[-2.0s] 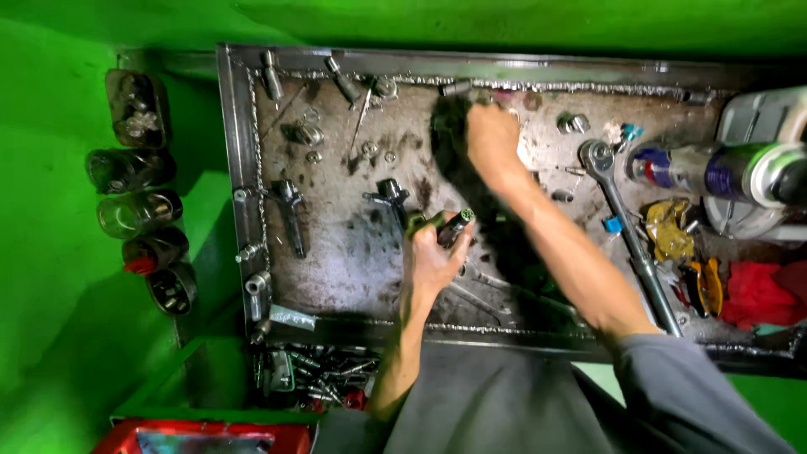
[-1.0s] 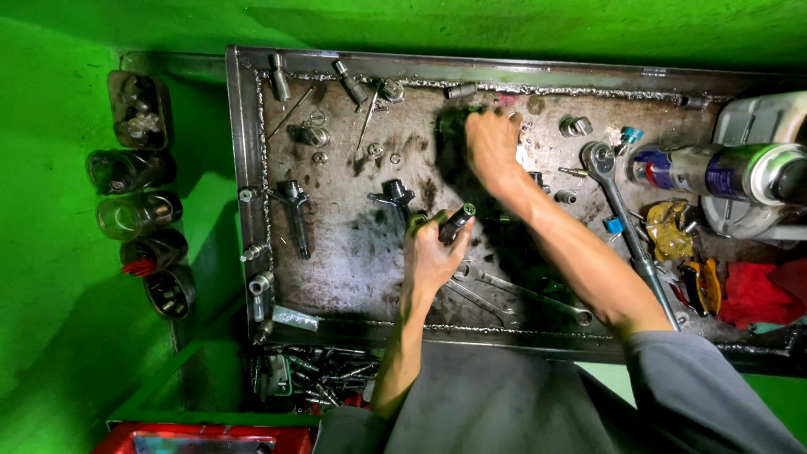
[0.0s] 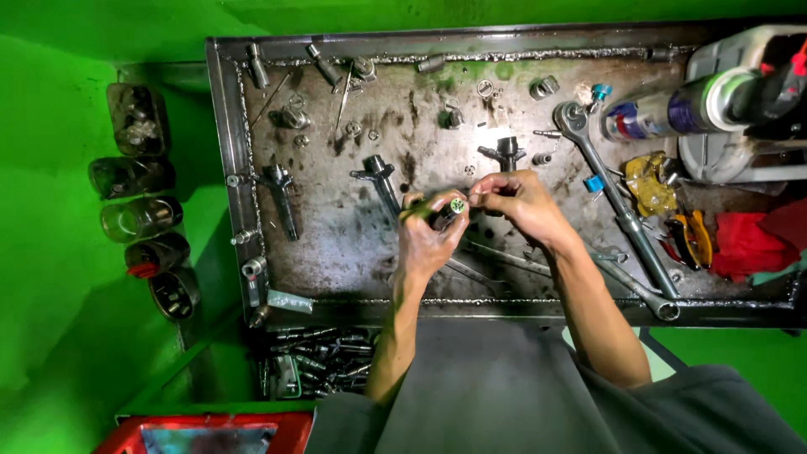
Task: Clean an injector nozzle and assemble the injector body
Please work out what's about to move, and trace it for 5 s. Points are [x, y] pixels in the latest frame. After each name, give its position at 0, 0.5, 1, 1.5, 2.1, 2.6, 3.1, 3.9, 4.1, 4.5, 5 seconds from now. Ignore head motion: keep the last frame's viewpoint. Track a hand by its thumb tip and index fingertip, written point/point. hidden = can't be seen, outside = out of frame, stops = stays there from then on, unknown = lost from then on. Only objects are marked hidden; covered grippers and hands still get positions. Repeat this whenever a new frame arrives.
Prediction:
black cylindrical injector body: [446, 214] [466, 230] [474, 232] [471, 257] [455, 237] [460, 221] [449, 194] [460, 194] stops
small silver injector nozzle: [478, 189] [478, 189] [478, 189] [478, 189] [478, 186] [498, 209] [508, 205] [488, 206] stops
left hand: [466, 206]/[462, 204] [477, 234]/[473, 216] [476, 236]/[474, 218] [471, 270]/[473, 250] [471, 241]/[462, 254] [501, 219]/[489, 206] [455, 203]/[450, 199] [474, 214]/[478, 206] [489, 215]/[491, 207] [481, 212]/[480, 206] [483, 211]/[485, 205]
right hand: [474, 201]/[467, 199] [497, 223]/[499, 222] [505, 230]/[503, 224] [503, 260]/[504, 241] [485, 204]/[479, 186] [501, 222]/[511, 208] [515, 212]/[527, 205] [494, 218]/[507, 210] [489, 224]/[502, 213] [488, 221]/[490, 220] [495, 224]/[495, 221]

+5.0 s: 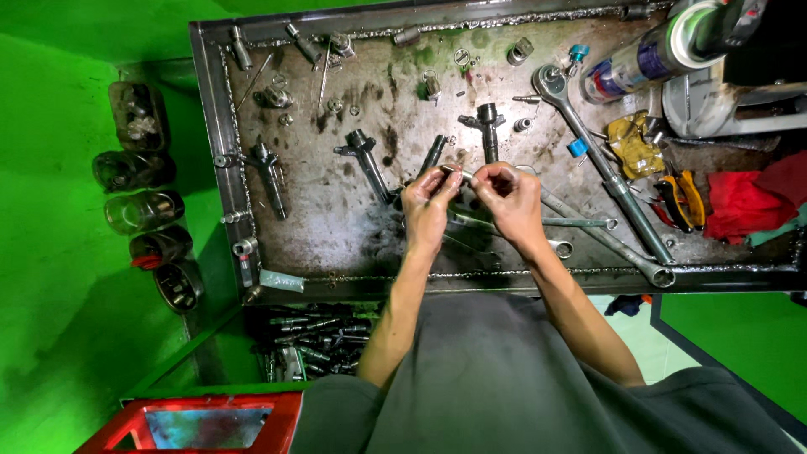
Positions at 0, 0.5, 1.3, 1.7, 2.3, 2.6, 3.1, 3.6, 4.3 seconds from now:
small silver injector nozzle: [460, 174] [460, 173] [450, 164] [472, 134] [448, 140] [446, 147] [450, 154] [437, 149] [432, 141]
aerosol spray can with red straw: [652, 58] [652, 58] [652, 58] [664, 48] [505, 226] [497, 224] [477, 207] [470, 199] [468, 192]
left hand: [458, 173]/[460, 168] [448, 180]/[452, 177] [452, 167]/[456, 166] [468, 140]/[471, 127] [444, 144]/[454, 141] [449, 157]/[453, 144] [452, 161]/[459, 154] [435, 156]/[451, 145] [432, 147]/[445, 140]
right hand: [470, 185]/[470, 182] [481, 182]/[475, 185] [488, 191]/[503, 172] [628, 49]/[750, 9] [493, 267]/[505, 196] [477, 251]/[490, 198] [450, 241]/[465, 185] [447, 232]/[457, 174] [443, 225]/[455, 167]

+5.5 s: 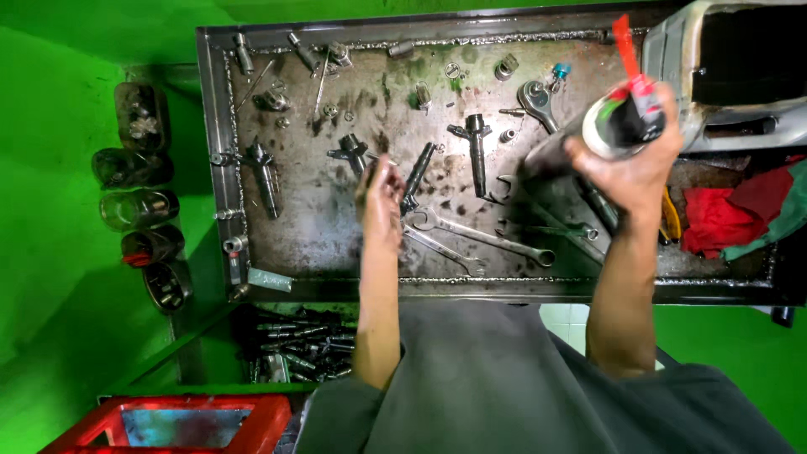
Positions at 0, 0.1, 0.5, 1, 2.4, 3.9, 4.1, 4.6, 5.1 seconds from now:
black cylindrical injector body: [417, 175] [417, 175] [417, 175] [417, 175] [417, 175] [417, 175] [417, 175] [429, 155] [412, 160]
small silver injector nozzle: [381, 161] [413, 174] [411, 181] [412, 185] [724, 86] [680, 155] [625, 171] [511, 143] [467, 142]
aerosol spray can with red straw: [601, 132] [626, 107] [653, 59] [645, 48] stops
left hand: [388, 160]/[393, 158] [412, 166]/[412, 163] [418, 180]/[413, 172] [423, 184]/[415, 178] [733, 83]/[717, 71] [659, 150]/[645, 153] [614, 159]/[605, 161] [445, 160]/[427, 150] [424, 164]/[425, 152]
right hand: [566, 138]/[617, 96] [595, 102]/[669, 69] [621, 49]/[726, 26] [487, 201]/[490, 194] [722, 67]/[718, 54] [709, 152]/[714, 147] [640, 173]/[644, 160] [517, 136]/[524, 122] [459, 155]/[475, 128]

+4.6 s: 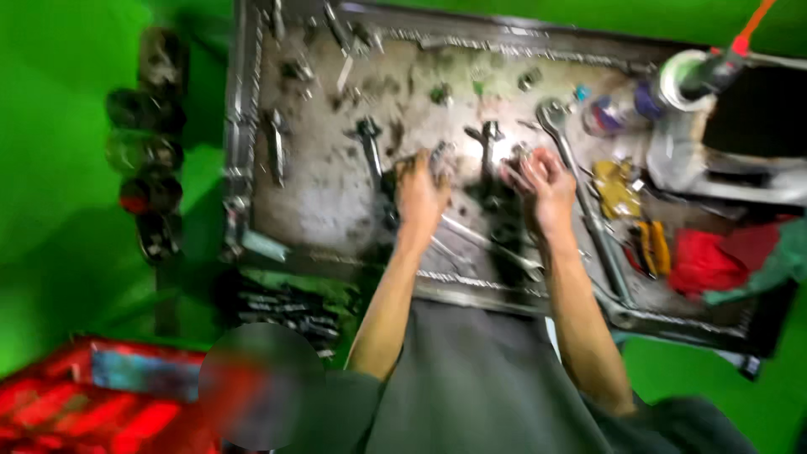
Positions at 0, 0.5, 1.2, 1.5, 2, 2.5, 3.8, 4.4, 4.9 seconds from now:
black cylindrical injector body: [436, 160] [419, 161] [453, 162] [452, 165] [455, 172] [456, 174] [400, 140] [411, 118] [420, 173]
small silver injector nozzle: [514, 164] [474, 155] [476, 159] [475, 166] [477, 170] [478, 170] [421, 122] [430, 104] hidden
dark steel nozzle retaining nut: [432, 42] [432, 42] [432, 42] [432, 42] [432, 42] [432, 42] [427, 45] [439, 62] [427, 151]
left hand: [451, 168]/[436, 156] [430, 168]/[433, 157] [459, 171]/[472, 164] [461, 172]/[468, 164] [463, 179]/[470, 171] [461, 185]/[463, 175] [407, 128]/[417, 152] [421, 108]/[426, 133] [426, 178]/[437, 200]
right hand: [521, 158]/[531, 146] [464, 165]/[483, 143] [470, 166]/[485, 156] [481, 163]/[479, 159] [484, 165]/[476, 162] [480, 172]/[487, 162] [437, 90]/[430, 57] [445, 91]/[459, 64] [425, 170]/[428, 144]

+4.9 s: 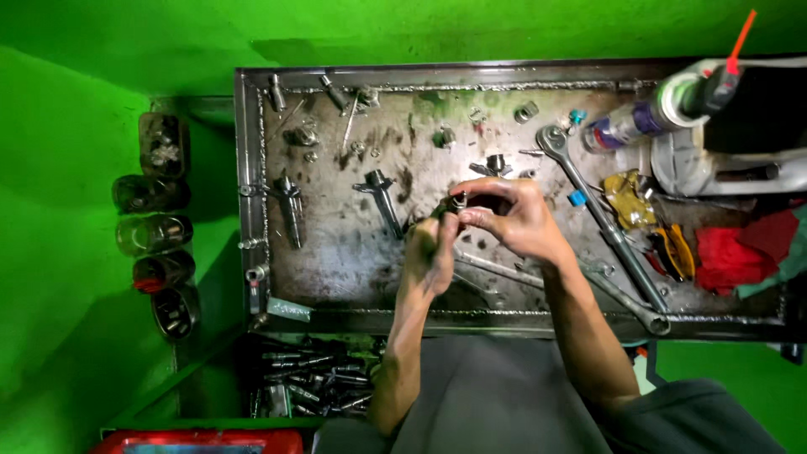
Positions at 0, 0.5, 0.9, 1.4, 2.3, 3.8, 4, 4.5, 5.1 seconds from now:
black cylindrical injector body: [444, 217] [465, 256] [470, 263] [465, 256] [461, 233] [464, 225] [461, 225] [464, 233] [467, 229]
dark steel nozzle retaining nut: [458, 203] [490, 261] [492, 254] [480, 236] [480, 215] [476, 184] [476, 183] [473, 190] [477, 198]
left hand: [451, 222]/[462, 238] [463, 229]/[476, 247] [473, 217]/[492, 230] [470, 212]/[492, 215] [477, 182]/[499, 195] [483, 190]/[494, 185] [485, 187]/[492, 191] [475, 188]/[485, 189] [476, 183]/[488, 209]
right hand: [452, 217]/[451, 191] [474, 253]/[466, 235] [467, 257]/[470, 232] [458, 252]/[460, 223] [457, 221]/[447, 190] [462, 227]/[450, 186] [461, 222]/[461, 188] [458, 226]/[455, 190] [466, 224]/[456, 188]

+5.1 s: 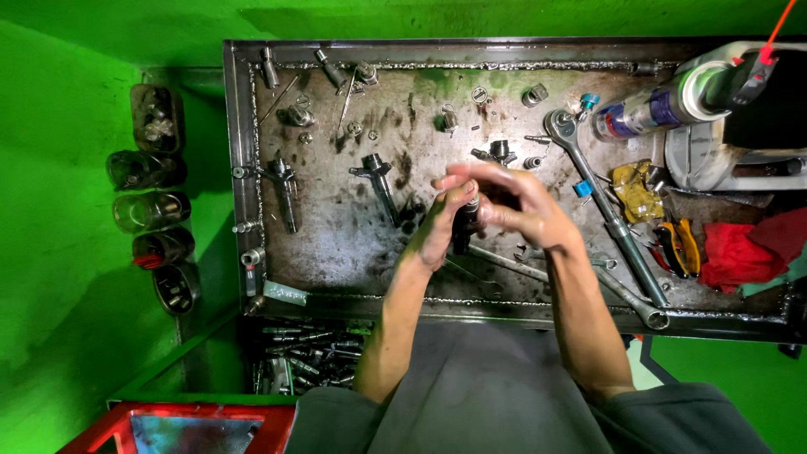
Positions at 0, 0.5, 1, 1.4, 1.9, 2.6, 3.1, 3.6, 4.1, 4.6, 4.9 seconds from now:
black cylindrical injector body: [463, 228] [466, 230] [466, 234] [463, 252] [462, 245] [457, 240] [458, 246] [455, 252] [457, 250] [454, 245] [486, 220]
dark steel nozzle retaining nut: [470, 206] [475, 209] [475, 208] [477, 222] [474, 220] [468, 211] [469, 219] [468, 226] [467, 230] [465, 224] [502, 197]
left hand: [473, 181]/[486, 208] [490, 183]/[497, 210] [479, 179]/[494, 188] [482, 198]/[491, 206] [481, 194]/[499, 206] [476, 188]/[496, 196] [473, 197]/[491, 201] [475, 200]/[494, 205] [471, 208]/[477, 221] [464, 212]/[481, 214] [503, 236]/[487, 247]
right hand: [461, 224]/[453, 185] [459, 232]/[453, 176] [451, 230]/[453, 193] [461, 235]/[461, 213] [464, 229]/[461, 209] [458, 231]/[461, 203] [454, 236]/[460, 211] [459, 244]/[464, 213] [452, 250]/[458, 230] [452, 239]/[457, 221] [492, 209]/[496, 192]

